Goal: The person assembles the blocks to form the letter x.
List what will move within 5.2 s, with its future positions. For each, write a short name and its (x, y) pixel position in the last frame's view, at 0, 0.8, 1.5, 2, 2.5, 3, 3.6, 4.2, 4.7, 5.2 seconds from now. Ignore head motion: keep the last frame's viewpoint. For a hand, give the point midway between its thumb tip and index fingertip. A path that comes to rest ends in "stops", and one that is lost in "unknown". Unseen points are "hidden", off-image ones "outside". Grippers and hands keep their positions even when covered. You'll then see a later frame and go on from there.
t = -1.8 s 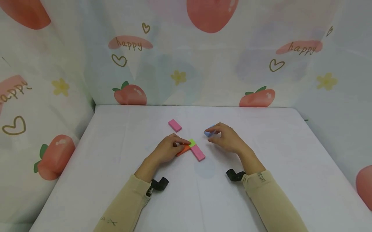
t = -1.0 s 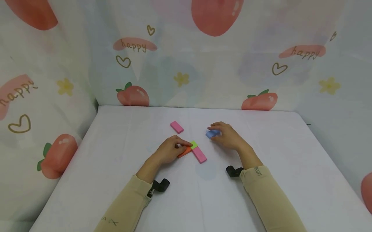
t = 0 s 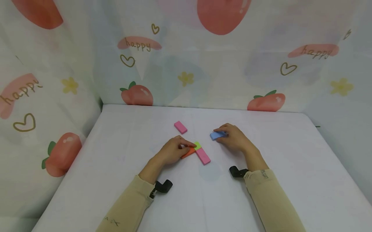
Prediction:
blue rectangular block: (218, 135) (217, 136) (213, 138) (210, 139) (208, 141) stops
right hand: (222, 135) (221, 137) (217, 139) (214, 140) (211, 142) (211, 142) stops

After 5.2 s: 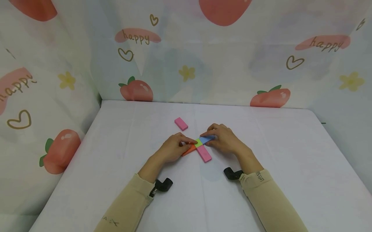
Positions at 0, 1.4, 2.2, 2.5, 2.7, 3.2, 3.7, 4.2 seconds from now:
right hand: (209, 141) (214, 138) (214, 141) (211, 147) (210, 148) stops

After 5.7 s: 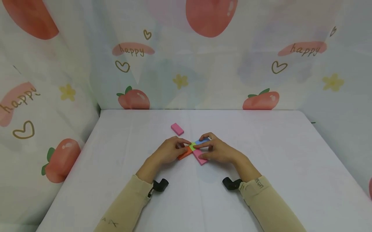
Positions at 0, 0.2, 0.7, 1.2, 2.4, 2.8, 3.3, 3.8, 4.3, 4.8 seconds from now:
pink rectangular block: (177, 129) (177, 129) (177, 129) (177, 129) (178, 130) (178, 131) (179, 132) (181, 133) (182, 135) (184, 136)
left hand: (196, 146) (195, 145) (191, 142) (186, 137) (185, 130) (186, 132) (187, 133) (189, 135) (190, 136) (193, 138)

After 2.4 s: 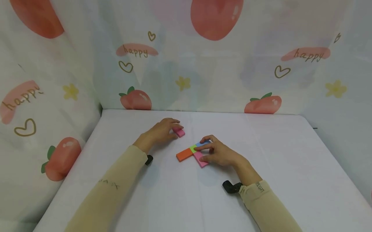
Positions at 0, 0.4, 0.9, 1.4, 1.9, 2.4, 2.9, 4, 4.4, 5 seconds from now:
pink rectangular block: (179, 131) (180, 132) (180, 133) (183, 135) (184, 137) (186, 138) (187, 139) (189, 141) stops
left hand: (187, 132) (187, 134) (189, 135) (191, 136) (192, 138) (194, 140) (196, 141) stops

